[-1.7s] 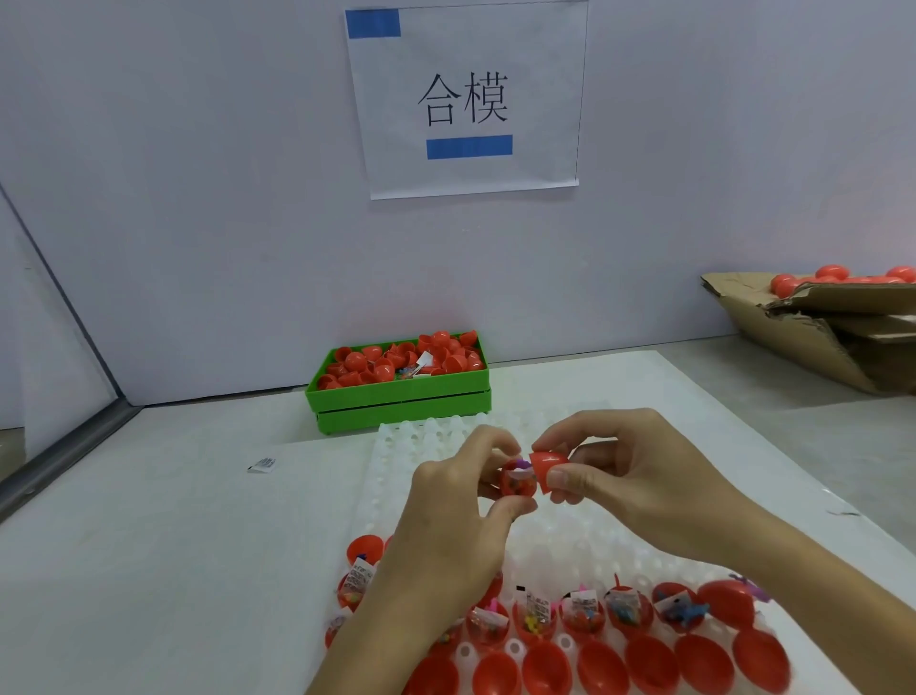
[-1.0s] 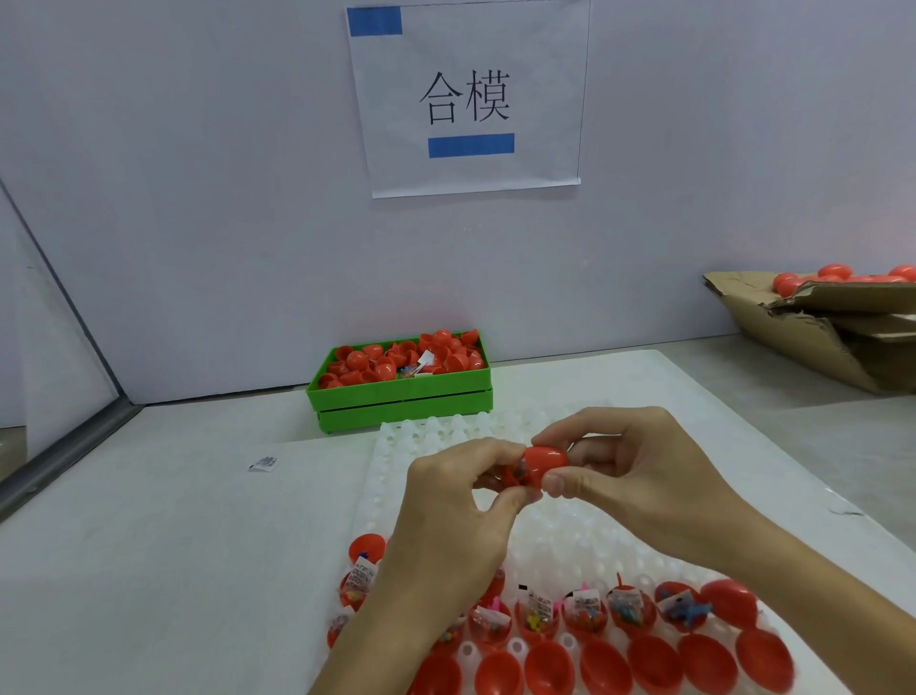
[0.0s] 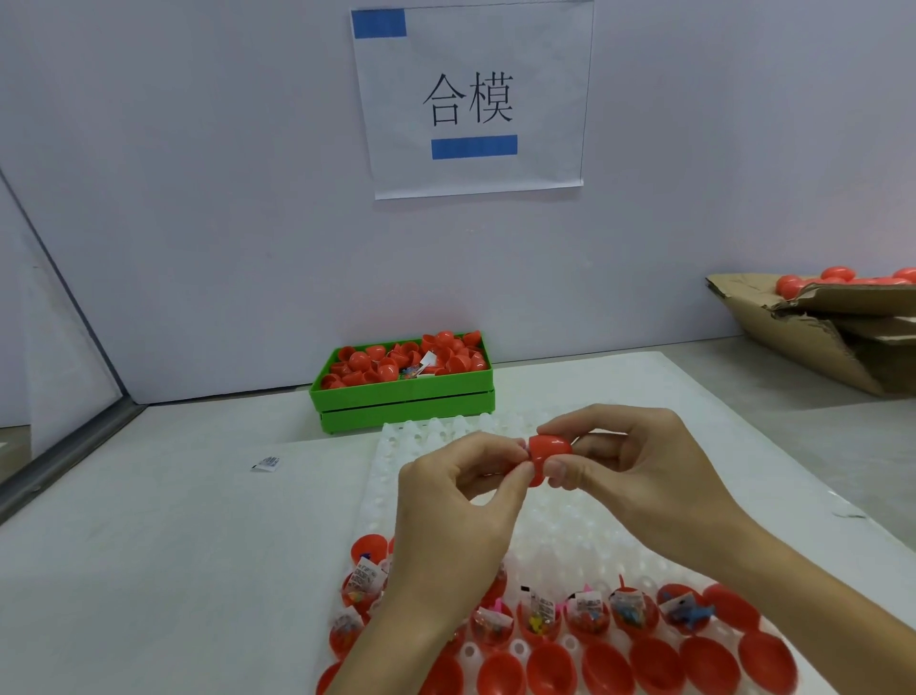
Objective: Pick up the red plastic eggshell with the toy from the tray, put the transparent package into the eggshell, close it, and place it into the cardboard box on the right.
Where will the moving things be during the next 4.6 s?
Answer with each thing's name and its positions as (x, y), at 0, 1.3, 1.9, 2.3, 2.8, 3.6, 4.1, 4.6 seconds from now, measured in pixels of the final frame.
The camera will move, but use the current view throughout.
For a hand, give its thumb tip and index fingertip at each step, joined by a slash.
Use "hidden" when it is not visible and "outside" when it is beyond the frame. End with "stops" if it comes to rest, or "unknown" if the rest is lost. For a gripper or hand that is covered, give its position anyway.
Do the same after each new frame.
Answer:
left hand: (535, 468)/(541, 454) (531, 468)/(541, 418) (529, 474)/(537, 434) (520, 473)/(539, 442) (509, 480)/(540, 450) (535, 470)/(550, 445) (542, 467)/(539, 423) (523, 476)/(533, 425)
right hand: (546, 467)/(537, 436) (552, 456)/(537, 430) (550, 459)/(538, 439) (544, 465)/(537, 446) (542, 473)/(531, 442) (548, 451)/(531, 440) (559, 438)/(539, 428) (559, 455)/(535, 435)

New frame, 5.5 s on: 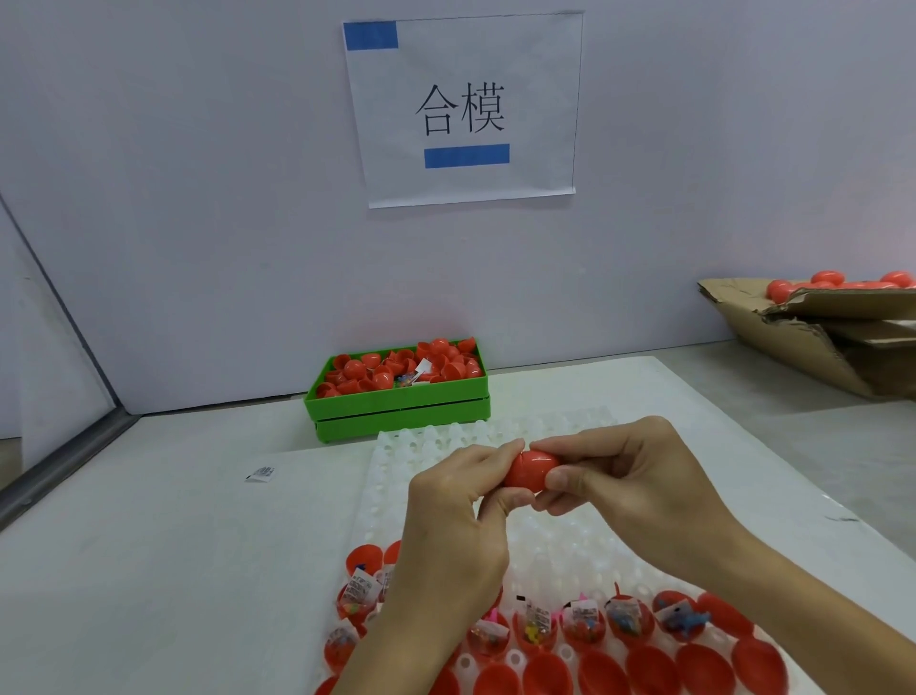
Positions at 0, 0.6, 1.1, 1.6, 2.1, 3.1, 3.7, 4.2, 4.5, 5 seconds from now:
left hand: (516, 478)/(525, 429) (544, 479)/(524, 438) (533, 485)/(538, 465) (543, 495)/(536, 466) (561, 471)/(563, 438) (513, 438)/(549, 444) (527, 475)/(524, 429) (529, 474)/(529, 461) (539, 481)/(532, 464) (538, 488)/(509, 439)
right hand: (548, 472)/(527, 448) (541, 472)/(532, 435) (544, 478)/(531, 454) (518, 490)/(508, 454) (541, 463)/(508, 446) (541, 465)/(507, 438) (546, 451)/(527, 429) (549, 455)/(524, 438) (549, 457)/(523, 439) (538, 461)/(521, 429)

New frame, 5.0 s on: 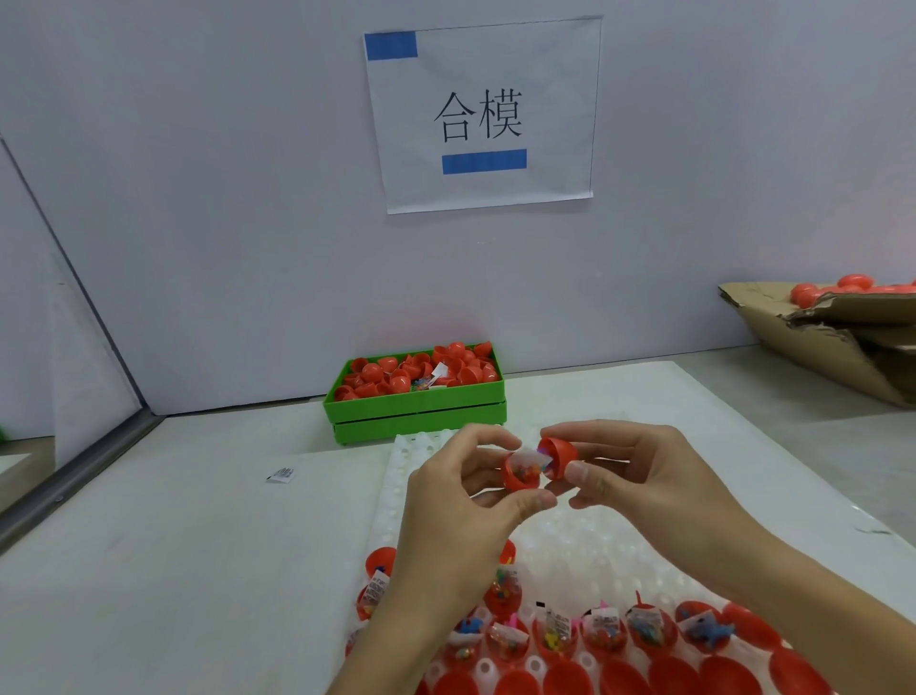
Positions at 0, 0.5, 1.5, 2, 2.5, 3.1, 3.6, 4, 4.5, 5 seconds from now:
red plastic eggshell: (540, 464) (545, 466) (420, 333) (439, 326) (652, 349) hidden hidden hidden hidden hidden
red plastic eggshell: (504, 579) (504, 579) (504, 579) (504, 579) (504, 579) (504, 579) (504, 579) (504, 579) (498, 574) (532, 509)
clear packet with purple toy: (528, 463) (538, 459) (422, 341) (422, 381) (422, 381) (422, 381) hidden hidden hidden hidden
clear packet with yellow toy: (504, 579) (504, 579) (504, 579) (504, 579) (504, 579) (504, 579) (504, 579) (504, 579) (504, 579) (529, 511)
left hand: (558, 494)/(528, 444) (541, 490)/(552, 457) (411, 318)/(403, 335) (427, 323)/(428, 331) (587, 383)/(586, 390) (585, 429)/(581, 435) (546, 474)/(540, 489) (514, 461)/(513, 473) (494, 448)/(505, 459) (510, 426)/(517, 435)
right hand: (557, 466)/(540, 434) (559, 476)/(541, 436) (429, 322)/(439, 330) (449, 321)/(456, 330) (659, 343)/(662, 348) (518, 325)/(514, 291) (615, 438)/(589, 445) (547, 495)/(536, 503) (524, 540)/(493, 554) (546, 489)/(527, 493)

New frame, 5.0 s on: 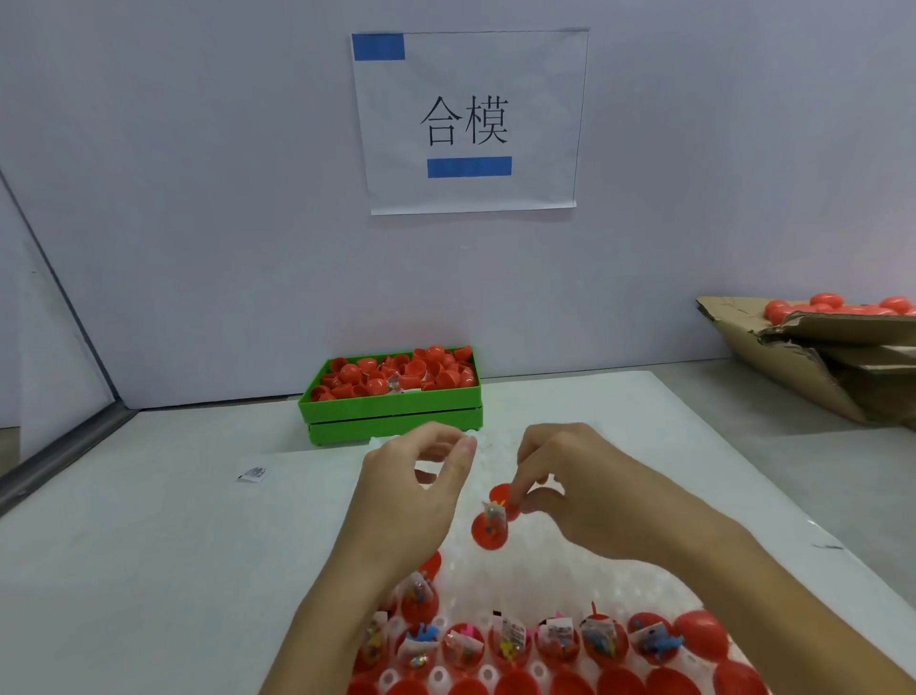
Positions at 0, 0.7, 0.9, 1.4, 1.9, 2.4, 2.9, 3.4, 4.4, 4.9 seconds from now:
red plastic eggshell: (497, 517) (531, 487) (531, 478) (538, 479) (534, 454) (517, 463) (537, 476) (526, 473) (524, 485) (524, 485)
clear packet with yellow toy: (492, 520) (523, 489) (518, 482) (522, 481) (519, 443) (520, 448) (552, 468) (538, 464) (544, 488) (548, 485)
left hand: (476, 435)/(482, 444) (544, 510)/(533, 491) (541, 503)/(530, 482) (538, 500)/(529, 465) (521, 457)/(536, 469) (537, 469)/(532, 464) (533, 480)/(524, 449) (532, 467)/(534, 452) (538, 482)/(535, 469) (537, 482)/(534, 468)
right hand: (511, 498)/(492, 502) (550, 503)/(537, 501) (547, 487)/(537, 461) (548, 491)/(542, 470) (538, 488)/(548, 463) (532, 510)/(521, 485) (551, 492)/(541, 462) (533, 503)/(530, 463) (543, 464)/(518, 473) (549, 461)/(517, 472)

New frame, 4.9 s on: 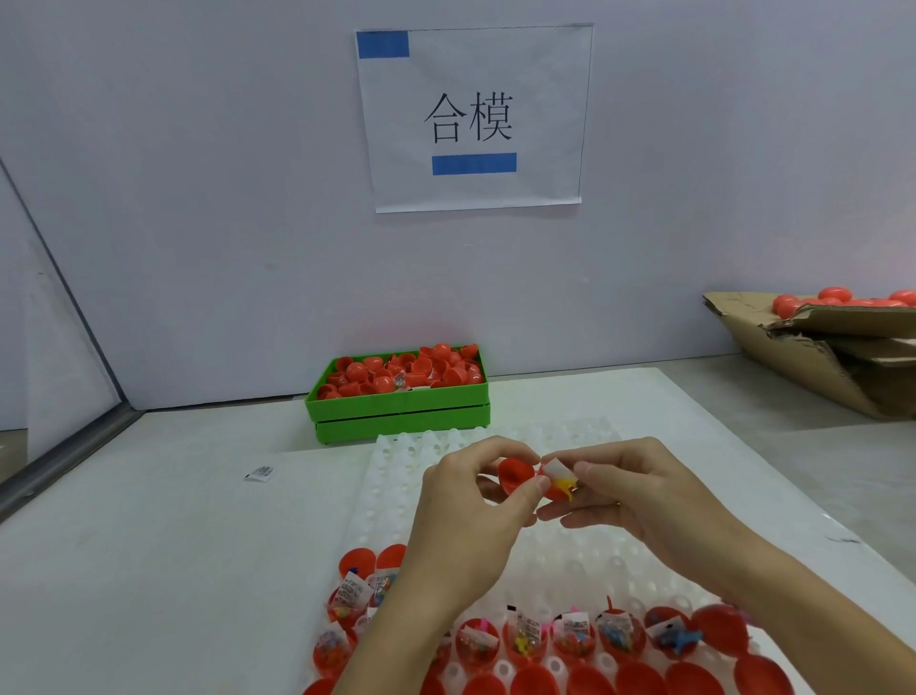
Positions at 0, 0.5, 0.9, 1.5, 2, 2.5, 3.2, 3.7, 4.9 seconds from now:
red plastic eggshell: (537, 479) (539, 475) (538, 472) (543, 479) (546, 469) (539, 463) (530, 467) (534, 459) (543, 480)
clear packet with yellow toy: (561, 477) (562, 470) (561, 467) (562, 466) (564, 458) (558, 447) (552, 453) (564, 448) (563, 481)
left hand: (549, 475)/(546, 461) (548, 466)/(544, 457) (547, 465)/(542, 455) (551, 470)/(549, 460) (548, 462)/(551, 453) (542, 451)/(535, 424) (537, 447)/(546, 451) (546, 445)/(528, 415) (565, 492)/(556, 446)
right hand: (561, 454)/(528, 465) (571, 446)/(535, 456) (567, 475)/(573, 459) (570, 459)/(568, 462) (602, 422)/(562, 422) (568, 459)/(545, 445) (545, 487)/(526, 427) (555, 476)/(540, 432) (553, 502)/(550, 448)

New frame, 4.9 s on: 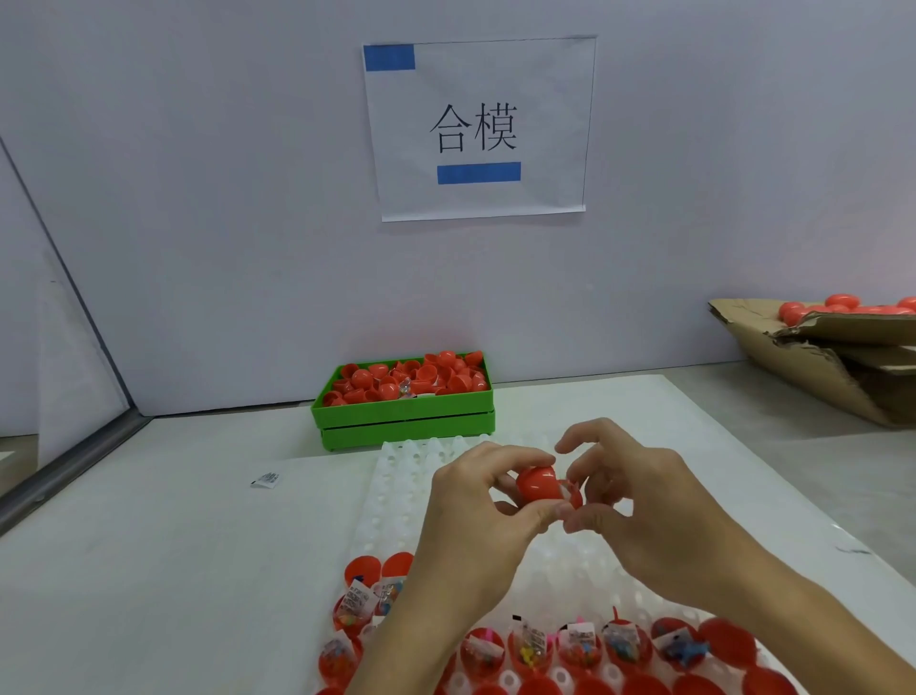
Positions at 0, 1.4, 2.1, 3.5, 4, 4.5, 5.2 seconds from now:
red plastic eggshell: (548, 489) (540, 474) (548, 468) (550, 468) (549, 472) (550, 477) (546, 483)
clear packet with yellow toy: (568, 490) hidden (551, 465) hidden hidden hidden hidden
left hand: (570, 501)/(561, 455) (550, 470)/(543, 444) (561, 479)/(568, 455) (563, 479)/(561, 438) (562, 488)/(556, 448) (560, 491)/(562, 458) (539, 494)/(562, 471)
right hand: (558, 511)/(556, 457) (554, 508)/(547, 461) (564, 483)/(556, 446) (561, 493)/(554, 448) (568, 482)/(562, 457) (572, 489)/(562, 468) (573, 492)/(551, 473)

